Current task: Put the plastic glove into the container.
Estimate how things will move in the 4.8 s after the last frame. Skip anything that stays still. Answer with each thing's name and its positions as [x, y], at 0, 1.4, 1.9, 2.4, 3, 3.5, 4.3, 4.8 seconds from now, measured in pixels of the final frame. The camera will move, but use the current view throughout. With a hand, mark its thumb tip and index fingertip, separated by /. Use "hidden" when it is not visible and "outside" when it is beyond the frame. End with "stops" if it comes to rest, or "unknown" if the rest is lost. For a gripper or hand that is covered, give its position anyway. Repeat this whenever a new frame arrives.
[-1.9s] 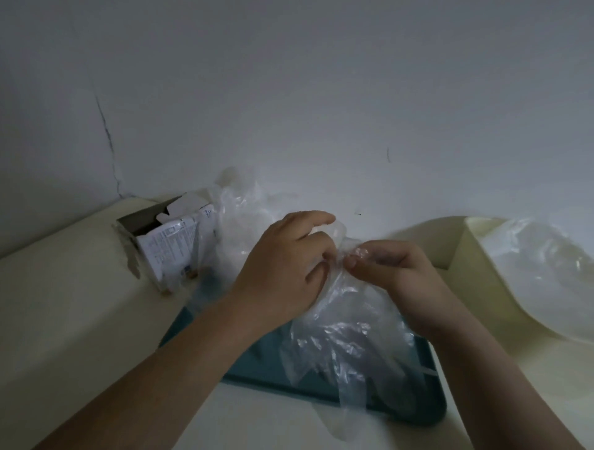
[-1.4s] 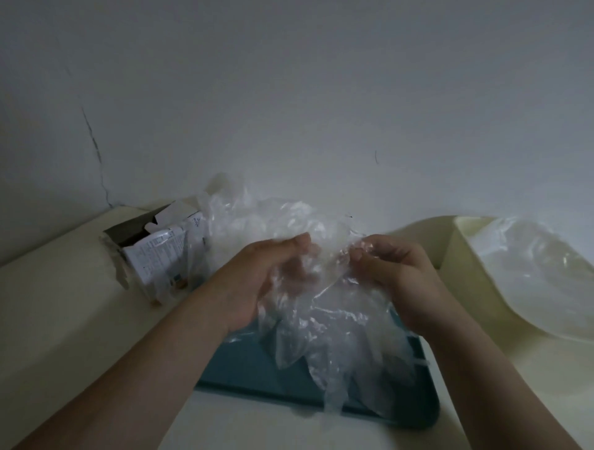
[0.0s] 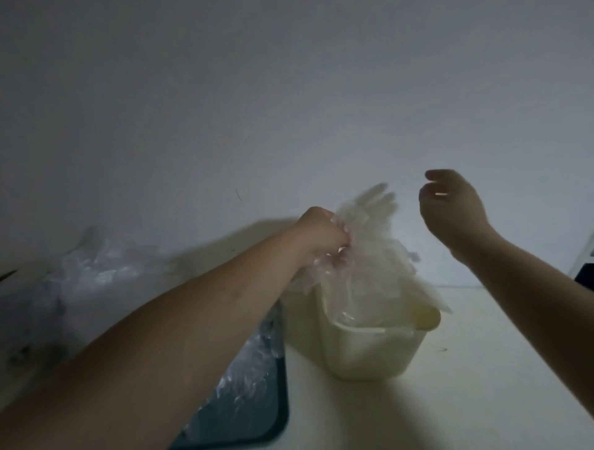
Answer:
clear plastic glove: hidden [204, 354] [212, 341] [185, 346] [184, 330] [186, 338] [211, 335] [195, 339]
clear plastic glove: hidden hidden hidden hidden [162, 347] [159, 348] [173, 352] [165, 350]
left hand: [343, 246]/[349, 236] [177, 310]/[166, 326] [184, 286]/[198, 280] [177, 299]/[169, 304] [158, 281]/[145, 304] [162, 296]/[144, 312] [174, 293]/[183, 299] [181, 291]/[173, 301]
right hand: [421, 192]/[419, 177] [226, 307]/[225, 296] [242, 286]/[254, 301] [171, 316]/[181, 255] [211, 274]/[223, 298] [182, 285]/[205, 238] [205, 271]/[190, 288] [178, 266]/[180, 292]

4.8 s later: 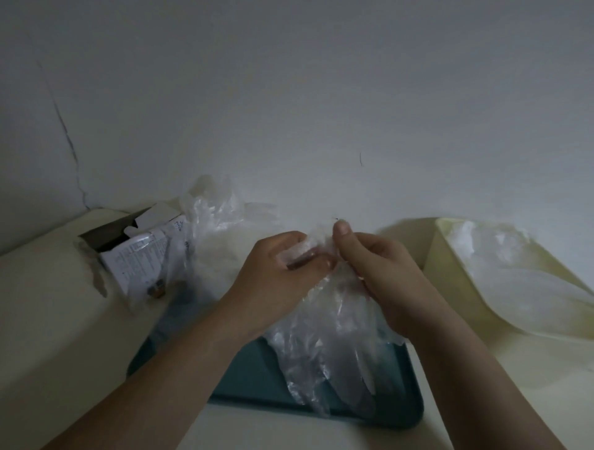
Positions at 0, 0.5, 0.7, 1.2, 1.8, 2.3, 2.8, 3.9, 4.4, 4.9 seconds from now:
clear plastic glove: [348, 306] [365, 301] [385, 259] [513, 254] [575, 270] hidden hidden hidden hidden hidden
clear plastic glove: [316, 311] [292, 268] [274, 252] [419, 254] [527, 248] [500, 256] [474, 261] hidden hidden hidden
clear plastic glove: hidden hidden hidden hidden hidden hidden hidden [332, 310] [372, 261] [329, 293]
left hand: [331, 253]/[327, 263] [293, 236]/[304, 240] [278, 241]/[279, 247] [426, 234]/[426, 217] [524, 216]/[533, 207] [492, 223]/[489, 220] [441, 240]/[441, 231] [313, 302]/[306, 310] [319, 266]/[308, 254] [288, 247]/[287, 243]
right hand: [339, 226]/[322, 254] [350, 255]/[344, 245] [403, 222]/[398, 218] [538, 218]/[529, 223] [561, 225]/[553, 215] [488, 287]/[478, 244] [467, 305]/[460, 276] [356, 286]/[357, 289] [377, 231]/[365, 233] [354, 260]/[355, 268]

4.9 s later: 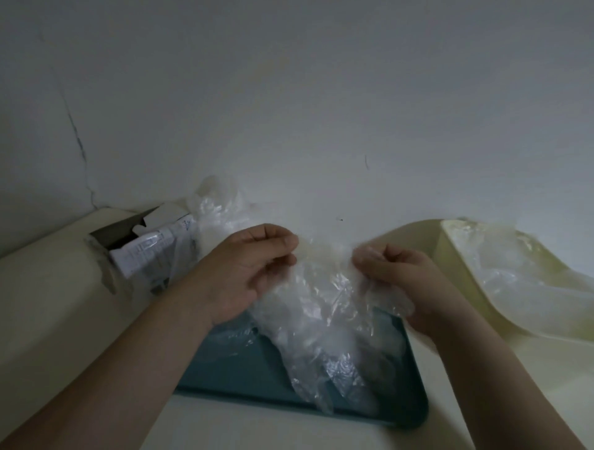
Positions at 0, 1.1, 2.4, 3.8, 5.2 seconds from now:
clear plastic glove: [334, 292] [347, 330] [324, 300] [517, 249] hidden
left hand: [294, 246]/[293, 242] [300, 302]/[302, 299] [293, 241]/[299, 247] [525, 205]/[533, 202] [344, 282]/[342, 276]
right hand: [359, 261]/[359, 268] [340, 277]/[338, 292] [347, 256]/[339, 270] [560, 229]/[562, 212] [405, 281]/[380, 237]

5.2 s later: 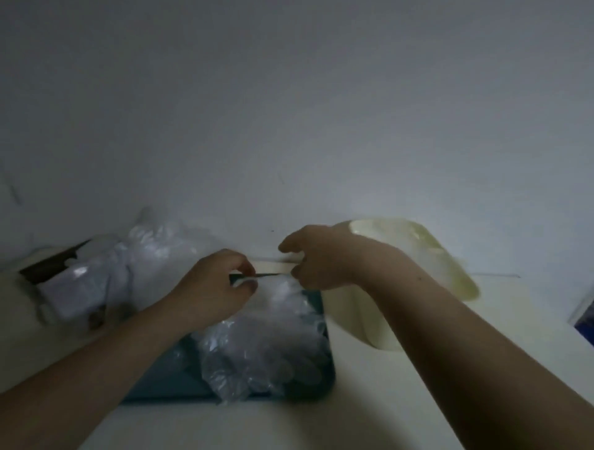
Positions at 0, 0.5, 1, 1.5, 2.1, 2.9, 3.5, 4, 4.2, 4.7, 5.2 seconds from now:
clear plastic glove: [269, 320] [247, 324] [233, 294] [235, 279] [246, 303] [249, 295] [253, 298] [251, 292] [252, 276] [403, 253] hidden
clear plastic glove: hidden hidden hidden hidden hidden [221, 296] [213, 305] [200, 301] [213, 286] [313, 235] [404, 235]
left hand: [257, 283]/[255, 279] [221, 309]/[229, 302] [218, 255]/[226, 251] [220, 259]/[222, 244] [218, 266]/[218, 268] [210, 262]/[216, 258] [209, 251]/[228, 264] [209, 259]/[204, 258] [227, 248]/[227, 241] [297, 195]/[300, 190] [389, 209]/[392, 197]
right hand: [297, 273]/[280, 240] [241, 323]/[252, 298] [250, 224]/[236, 271] [237, 262]/[228, 270] [243, 258]/[246, 274] [244, 257]/[240, 264] [247, 260]/[257, 283] [255, 239]/[248, 245] [253, 225]/[249, 240] [391, 197]/[391, 210] [433, 198]/[437, 180]

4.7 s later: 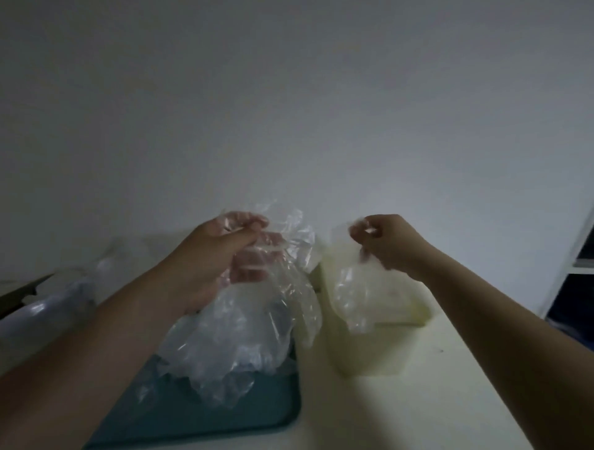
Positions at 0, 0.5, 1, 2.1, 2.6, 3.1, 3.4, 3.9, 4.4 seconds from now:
clear plastic glove: [278, 264] [367, 261] [358, 286] hidden hidden hidden hidden hidden hidden
clear plastic glove: hidden hidden hidden [224, 342] [223, 316] [223, 323] [238, 341] [220, 328] [222, 328]
left hand: [263, 227]/[266, 223] [353, 237]/[354, 227] [328, 239]/[326, 216] [202, 324]/[208, 324] [200, 299]/[210, 304] [202, 292]/[207, 297] [206, 332]/[197, 341] [194, 290]/[197, 290] [196, 284]/[208, 288]
right hand: [353, 227]/[354, 238] [393, 226]/[396, 209] [336, 289]/[336, 268] [228, 322]/[234, 327] [226, 272]/[213, 299] [220, 292]/[216, 300] [231, 287]/[227, 300] [213, 296]/[210, 298] [226, 288]/[225, 294]

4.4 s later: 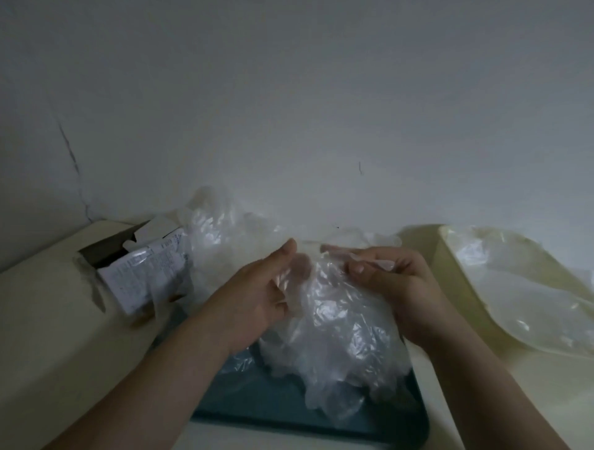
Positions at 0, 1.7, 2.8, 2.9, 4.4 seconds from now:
clear plastic glove: [339, 315] [501, 269] hidden hidden hidden
clear plastic glove: hidden hidden [353, 334] [342, 347] [341, 294]
left hand: [307, 256]/[314, 261] [481, 253]/[482, 241] [322, 306]/[320, 288] [308, 311]/[303, 297] [306, 261]/[305, 259]
right hand: [351, 270]/[341, 274] outside/[591, 179] [382, 260]/[364, 258] [339, 290]/[324, 280] [329, 270]/[346, 231]

